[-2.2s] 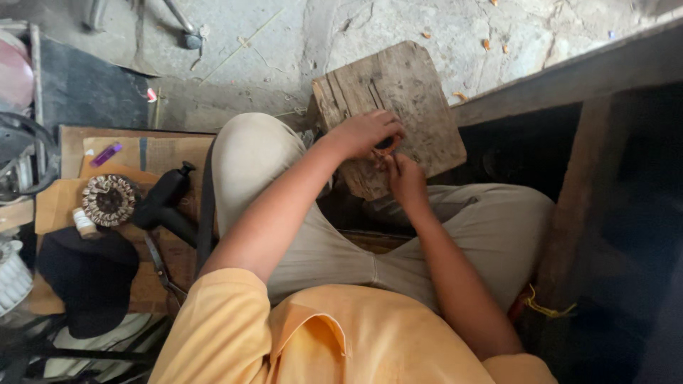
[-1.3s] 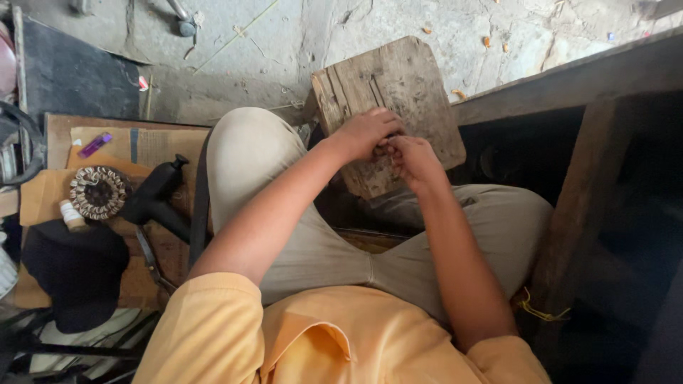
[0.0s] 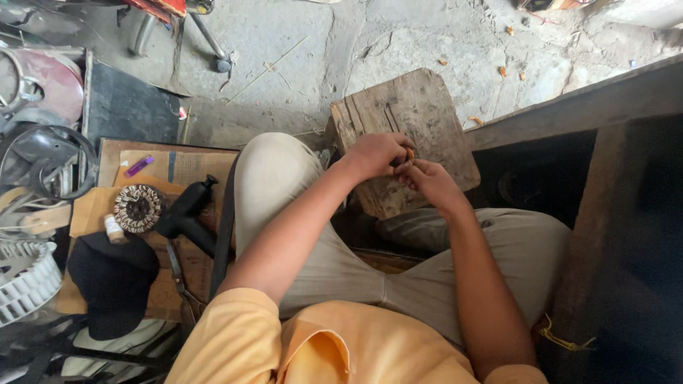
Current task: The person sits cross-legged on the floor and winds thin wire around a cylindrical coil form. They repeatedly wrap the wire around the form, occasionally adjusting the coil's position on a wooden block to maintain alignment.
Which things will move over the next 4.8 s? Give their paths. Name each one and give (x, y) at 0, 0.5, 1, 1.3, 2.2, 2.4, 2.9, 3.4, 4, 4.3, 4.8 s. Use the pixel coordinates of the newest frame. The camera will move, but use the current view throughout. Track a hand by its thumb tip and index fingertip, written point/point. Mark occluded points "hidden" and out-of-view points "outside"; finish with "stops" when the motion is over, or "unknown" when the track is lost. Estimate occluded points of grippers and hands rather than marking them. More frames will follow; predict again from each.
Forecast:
small motor stator with copper windings: (399, 158) (400, 156) (398, 157) (396, 158) (391, 159) (392, 158) (389, 161) (390, 163) (395, 156) (388, 149) (389, 142)
thin white binding string: (407, 161) (419, 164) (416, 166) (435, 151) (407, 167) (417, 161) (428, 143) (428, 144) (422, 146) (421, 153) (411, 138)
left hand: (397, 170)/(394, 164) (400, 167)/(394, 164) (397, 170)/(398, 166) (397, 170)/(397, 167) (393, 159)/(399, 152) (394, 160)/(396, 153) (396, 148)/(392, 143) (398, 149)/(395, 143) (397, 138)/(393, 135) (399, 123)/(392, 123) (397, 118)/(390, 117)
right hand: (406, 167)/(398, 176) (412, 161)/(412, 174) (447, 144)/(439, 152) (465, 143)/(453, 157) (456, 164)/(450, 182) (444, 151)/(436, 165) (467, 160)/(479, 150) (451, 168)/(445, 163) (450, 152)/(448, 150) (470, 139)/(463, 138) (413, 156)/(419, 155)

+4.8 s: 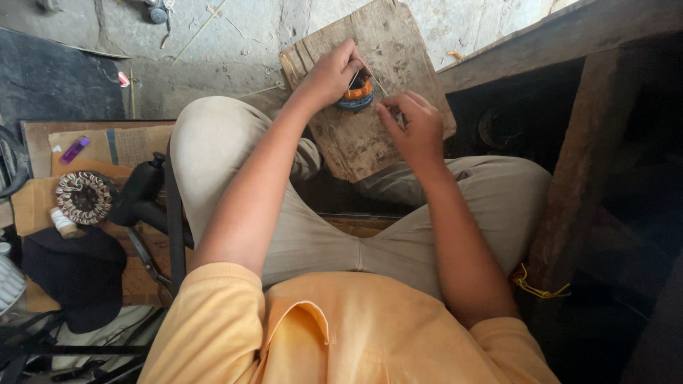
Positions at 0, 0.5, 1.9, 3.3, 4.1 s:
small motor stator with copper windings: (355, 91) (356, 91) (352, 104) stops
thin white binding string: (377, 84) (378, 89) (372, 102) (345, 104) (360, 135)
left hand: (361, 61)/(353, 61) (362, 63)/(354, 61) (358, 82)/(351, 77) (350, 87)/(339, 82) (364, 95)/(357, 88)
right hand: (379, 105)/(385, 104) (369, 116)/(376, 115) (354, 130)/(365, 132) (350, 123)/(352, 115) (382, 116)/(382, 120)

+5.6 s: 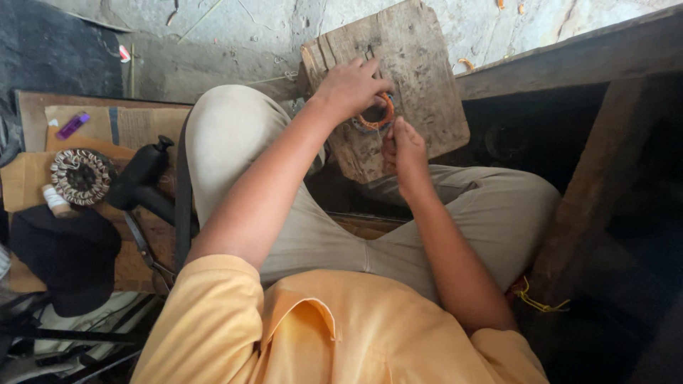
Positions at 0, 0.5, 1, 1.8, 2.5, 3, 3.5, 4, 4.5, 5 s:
small motor stator with copper windings: (374, 111) (372, 112) (373, 117) (380, 122) (382, 121) (377, 107) (375, 98) (381, 97) (384, 99) (378, 102)
thin white binding string: (381, 133) (380, 131) (378, 135) (382, 142) hidden hidden (387, 120) (398, 120) (433, 116) (427, 117)
left hand: (381, 107)/(387, 89) (379, 109)/(388, 92) (380, 120)/(395, 99) (375, 132)/(397, 115) (377, 130)/(394, 115) (368, 123)/(382, 100) (382, 124)/(377, 108) (381, 117)/(382, 112) (381, 114)/(380, 105) (380, 111)/(376, 104)
right hand: (403, 118)/(395, 136) (391, 128)/(388, 136) (376, 136)/(374, 146) (384, 145)/(380, 158) (395, 121)/(389, 126) (393, 111)/(384, 115) (394, 115)/(378, 117) (429, 105)/(410, 109) (508, 88)/(489, 88) (495, 80)/(487, 82)

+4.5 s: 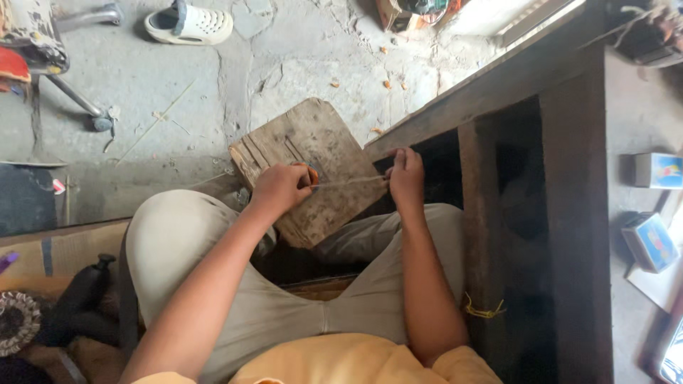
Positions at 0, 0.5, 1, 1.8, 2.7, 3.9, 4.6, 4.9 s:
thin white binding string: (350, 181) (342, 185) (310, 183) (309, 179) (308, 185) (305, 182) (307, 182) (318, 195)
left hand: (307, 190)/(304, 183) (306, 187)/(301, 182) (299, 181)/(293, 173) (297, 178)/(291, 170) (299, 183)/(296, 178) (298, 179)/(300, 174) stops
right hand: (398, 149)/(386, 152) (381, 148)/(378, 149) (319, 194)/(325, 192) (316, 192)/(319, 187) (314, 203)/(317, 197) (306, 198)/(303, 188) (322, 188)/(317, 191) (330, 200)/(339, 193)

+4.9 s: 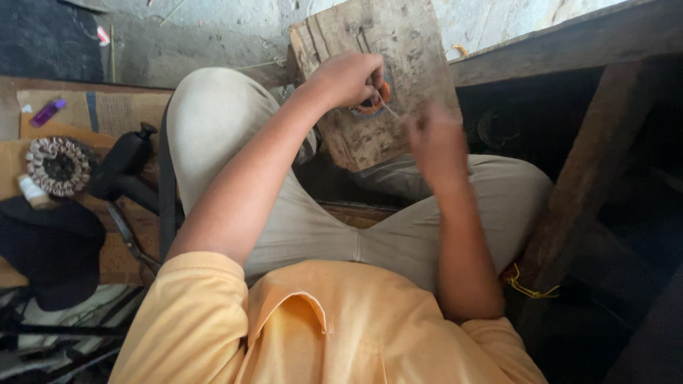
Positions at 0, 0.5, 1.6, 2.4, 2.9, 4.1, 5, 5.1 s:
small motor stator with copper windings: (370, 96) (366, 100) (374, 95) (374, 90) (368, 87) (362, 85) stops
thin white binding string: (390, 109) (376, 99) hidden hidden hidden (385, 83) (379, 85) (378, 85)
left hand: (368, 89)/(371, 82) (368, 96)/(369, 83) (374, 106)/(377, 100) (371, 116)/(374, 108) (375, 107)/(373, 103) (365, 75)/(362, 76) (364, 86)/(357, 89) (364, 86)/(359, 88)
right hand: (403, 119)/(415, 113) (384, 107)/(382, 122) (396, 108)/(388, 122) (419, 32)/(406, 55) (415, 35)/(402, 55) (399, 102)/(405, 96) (379, 108)/(388, 104) (378, 109)/(387, 105)

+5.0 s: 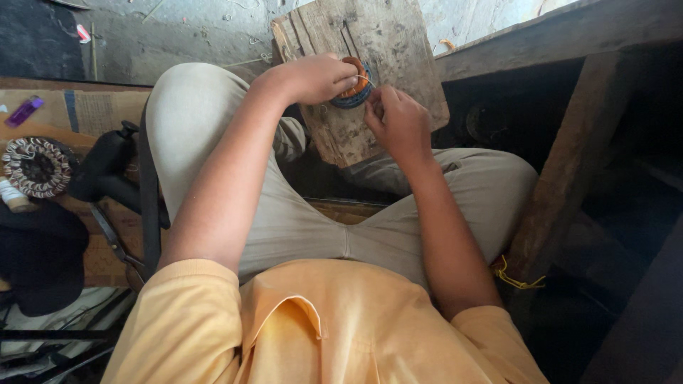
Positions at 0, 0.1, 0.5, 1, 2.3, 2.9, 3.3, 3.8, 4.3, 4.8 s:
small motor stator with copper windings: (352, 84) (351, 84) (353, 85) (357, 86) (359, 92) (355, 96) stops
thin white binding string: (367, 81) (367, 81) (367, 81) (368, 81) (370, 88) (381, 72) (370, 79) (374, 76) (365, 87) (363, 90)
left hand: (352, 81)/(345, 85) (352, 82)/(347, 84) (352, 83)/(346, 85) (352, 86)/(348, 87) (361, 89)/(358, 83) (365, 87)/(361, 82) (366, 78)/(360, 77) stops
right hand: (368, 105)/(377, 100) (367, 105)/(375, 102) (366, 105)/(374, 101) (371, 100)/(378, 97) (374, 107)/(382, 92) (370, 99)/(375, 86) (372, 95)/(377, 88) (368, 93)/(370, 91) (373, 83)/(375, 78) (371, 83)/(369, 76)

